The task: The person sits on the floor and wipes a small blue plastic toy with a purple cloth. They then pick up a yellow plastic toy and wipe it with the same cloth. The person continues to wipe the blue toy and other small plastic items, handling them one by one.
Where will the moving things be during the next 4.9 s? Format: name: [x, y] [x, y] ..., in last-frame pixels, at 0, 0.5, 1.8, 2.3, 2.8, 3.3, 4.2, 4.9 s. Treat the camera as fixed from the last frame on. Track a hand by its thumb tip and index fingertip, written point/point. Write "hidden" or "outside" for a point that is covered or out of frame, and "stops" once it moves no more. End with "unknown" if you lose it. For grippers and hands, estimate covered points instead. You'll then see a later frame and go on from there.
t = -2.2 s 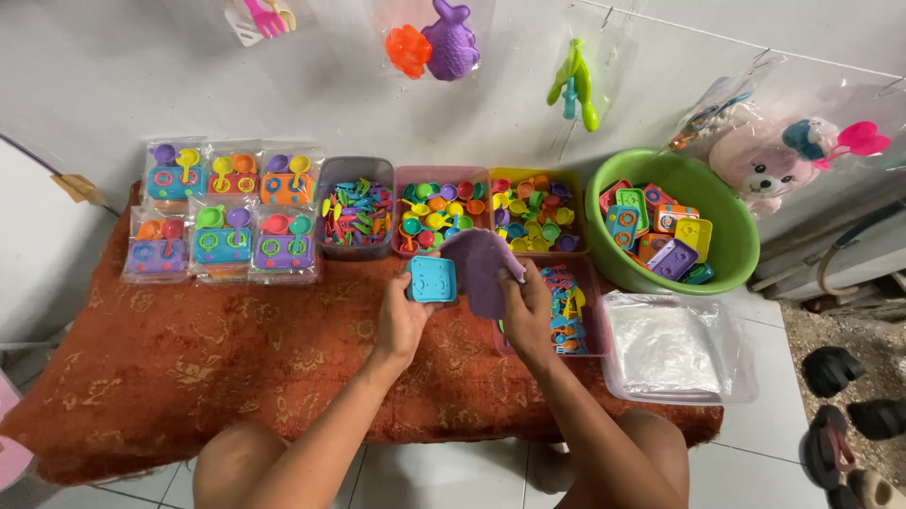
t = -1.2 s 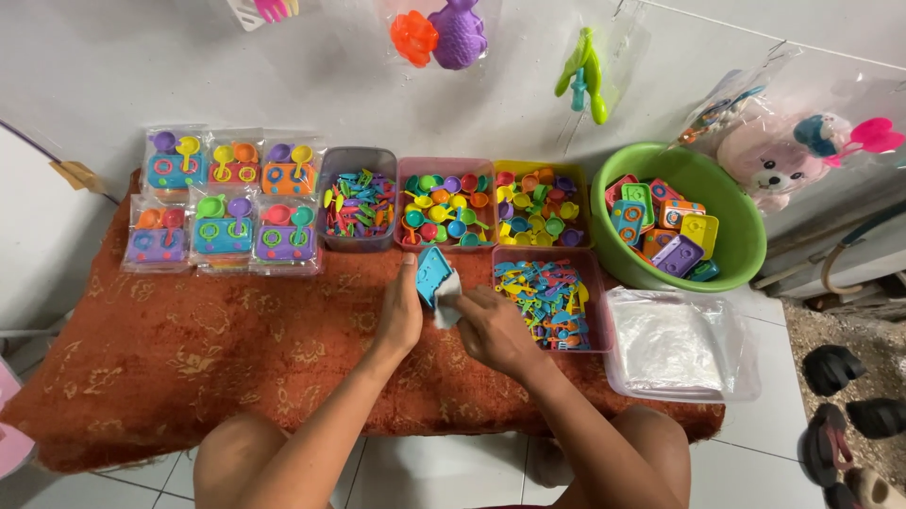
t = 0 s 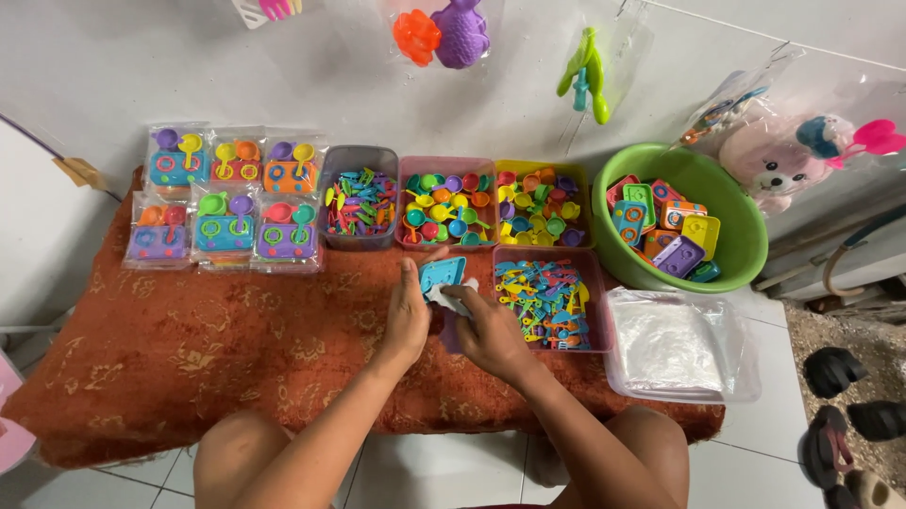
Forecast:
small blue plastic toy stove: [442, 276] [435, 274] [445, 276] [434, 276] [455, 288] [459, 284] [446, 271] [467, 256]
purple cloth: [452, 308] [443, 305] [450, 329] [460, 319] [478, 293] [484, 304] [459, 287] [483, 281]
left hand: [413, 254]/[446, 240] [410, 254]/[437, 245] [435, 268]/[459, 250] [419, 255]/[441, 240] [480, 306]/[459, 241] [477, 311]/[459, 243] [475, 296]/[439, 235] [485, 284]/[463, 220]
right hand: [465, 318]/[442, 294] [456, 317]/[433, 293] [457, 305]/[449, 308] [479, 284]/[464, 283] [482, 285]/[460, 272] [485, 288]/[484, 272] [475, 281]/[458, 295] [491, 269]/[479, 281]

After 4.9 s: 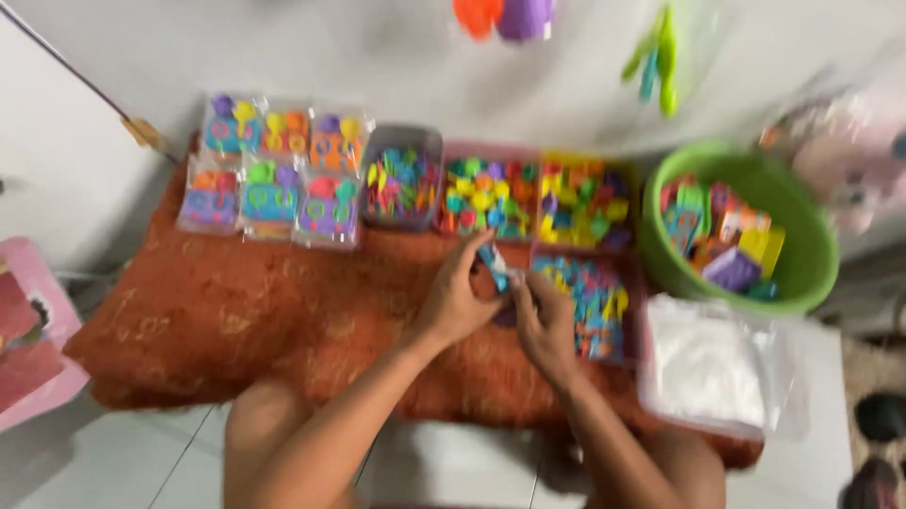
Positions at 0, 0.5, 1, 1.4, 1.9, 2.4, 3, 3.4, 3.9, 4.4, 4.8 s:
small blue plastic toy stove: [493, 267] [481, 289] [470, 293] [472, 301] [477, 285] [458, 277] [479, 287] [489, 298] [483, 281] [500, 288] [479, 289]
purple cloth: [508, 293] [489, 269] [489, 269] [487, 272] [494, 287] [475, 276] [495, 284] [512, 291] [510, 294] [504, 274] [488, 273]
left hand: [510, 295]/[490, 231] [494, 292]/[489, 263] [461, 265]/[495, 274] [469, 268]/[487, 266] [471, 259]/[490, 243] [437, 252]/[458, 240] [504, 312]/[484, 247] [496, 329]/[493, 252] [484, 311]/[495, 255] [499, 311]/[506, 264] [482, 291]/[497, 273]
right hand: [517, 281]/[503, 293] [494, 279]/[469, 293] [486, 296]/[473, 266] [486, 302]/[473, 272] [500, 287]/[493, 260] [480, 300]/[465, 279] [505, 288]/[484, 267] [499, 287]/[499, 261] [502, 289]/[509, 264] [525, 275]/[499, 274] [497, 286]/[490, 251]

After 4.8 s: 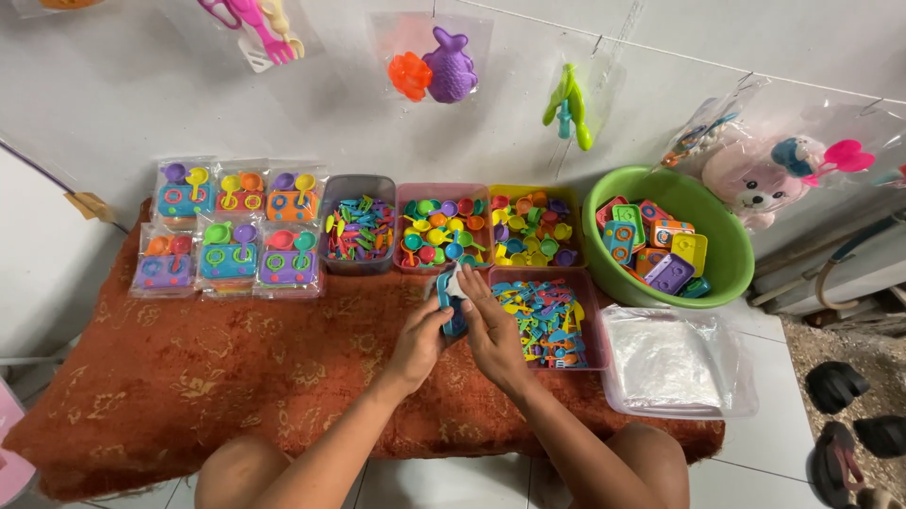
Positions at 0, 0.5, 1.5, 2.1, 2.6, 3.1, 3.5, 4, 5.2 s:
small blue plastic toy stove: [450, 304] [452, 302] [427, 279] [431, 278] [433, 281] [455, 312] [460, 300] [417, 281] [450, 305]
purple cloth: [457, 287] [463, 287] [443, 298] [447, 295] [443, 315] [465, 303] [474, 302] [447, 319] [468, 305]
left hand: [453, 305]/[467, 287] [468, 307]/[470, 283] [422, 288]/[430, 263] [434, 285]/[421, 246] [432, 286]/[424, 259] [471, 328]/[459, 275] [468, 323]/[455, 266] [435, 287]/[408, 261] [446, 296]/[458, 302]
right hand: [467, 299]/[458, 266] [476, 296]/[458, 271] [450, 317]/[435, 288] [459, 311]/[446, 282] [456, 317]/[442, 285] [477, 299]/[460, 273] [482, 284]/[465, 319] [460, 311]/[444, 282] [481, 302]/[460, 287]

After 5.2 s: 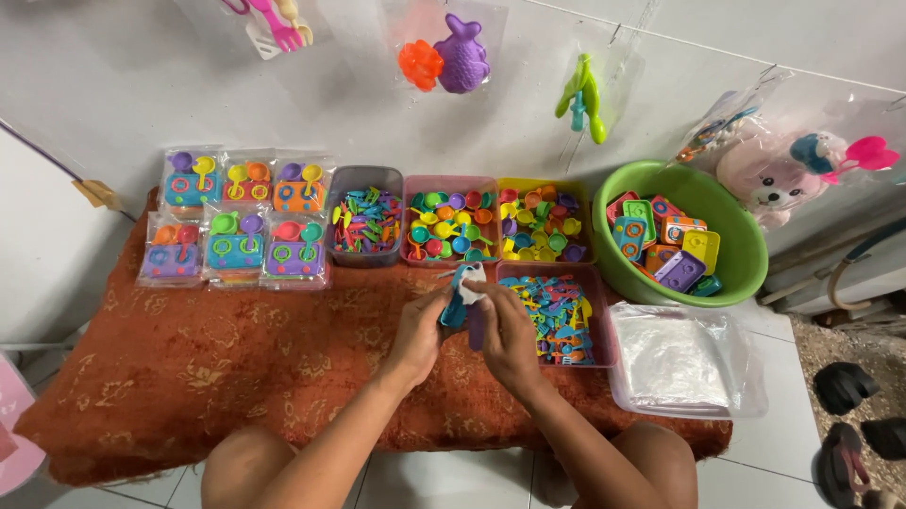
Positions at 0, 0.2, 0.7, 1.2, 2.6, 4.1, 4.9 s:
small blue plastic toy stove: [456, 300] [460, 306] [457, 305] [452, 298] [441, 286] [453, 276] [439, 271]
purple cloth: [474, 300] [473, 292] [476, 303] [490, 297] [454, 297] [456, 315] [447, 309]
left hand: [452, 290]/[464, 297] [453, 296]/[468, 296] [458, 297]/[462, 279] [447, 286]/[455, 276] [432, 284]/[449, 289] [443, 292]/[460, 285] [429, 276]/[446, 284]
right hand: [487, 297]/[466, 282] [481, 297]/[466, 286] [491, 291]/[469, 288] [524, 271]/[496, 294] [459, 308]/[447, 293] [472, 299]/[465, 286] [459, 321]/[445, 312]

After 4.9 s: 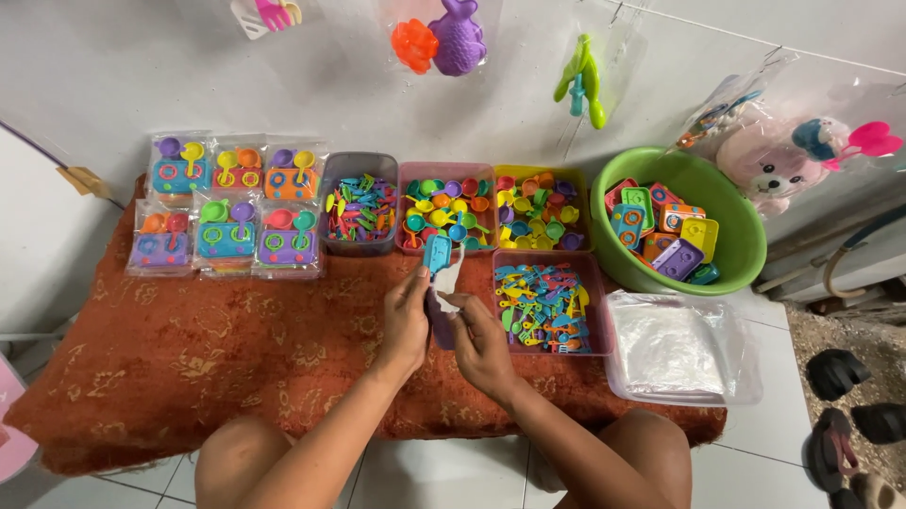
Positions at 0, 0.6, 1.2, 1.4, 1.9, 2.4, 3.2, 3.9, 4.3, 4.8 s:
small blue plastic toy stove: [436, 262] [437, 266] [440, 271] [442, 277] [437, 274] [434, 269] [447, 291] [460, 300] stops
purple cloth: [444, 300] [449, 308] [461, 279] [458, 281] [470, 288] [469, 300] [474, 285] [482, 284] [482, 309] [476, 315]
left hand: [426, 267]/[443, 274] [429, 268]/[446, 268] [428, 278]/[443, 286] [436, 280]/[453, 280] [428, 271]/[440, 264] [430, 267]/[433, 254] [444, 286]/[447, 268] [455, 290]/[462, 267] [448, 281]/[461, 275] [453, 283]/[465, 284]
right hand: [457, 312]/[443, 303] [457, 298]/[448, 296] [467, 290]/[452, 285] [474, 294]/[454, 278] [489, 283]/[471, 277] [495, 276]/[482, 282] [495, 275]/[478, 271] [484, 276]/[473, 272] [483, 274]/[477, 285] [473, 293]/[474, 285]

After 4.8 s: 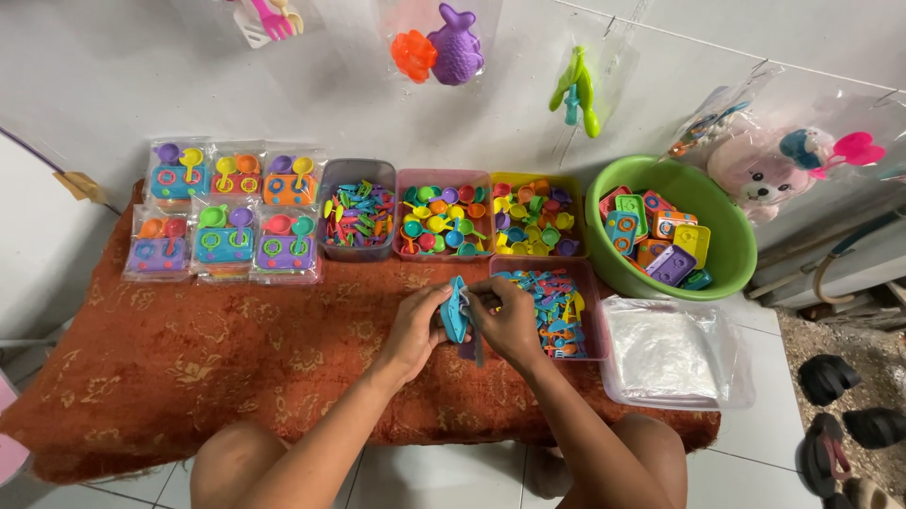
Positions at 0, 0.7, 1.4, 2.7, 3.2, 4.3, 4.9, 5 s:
small blue plastic toy stove: [454, 311] [455, 318] [458, 310] [462, 328] [457, 323] [442, 299] [432, 338] hidden
purple cloth: [473, 320] [475, 331] [476, 327] [470, 306] [434, 286] [478, 286] [474, 300] [456, 318]
left hand: [450, 287]/[462, 289] [458, 282]/[469, 308] [455, 279]/[470, 300] [463, 282]/[474, 322] [456, 278]/[469, 307] [450, 285]/[440, 288] [423, 291]/[431, 290] [423, 290]/[431, 289]
right hand: [469, 297]/[471, 289] [479, 298]/[477, 297] [469, 293]/[468, 295] [470, 296]/[472, 300] [459, 296]/[454, 296] [515, 269]/[502, 270] [506, 272]/[497, 270] [499, 278]/[488, 280]

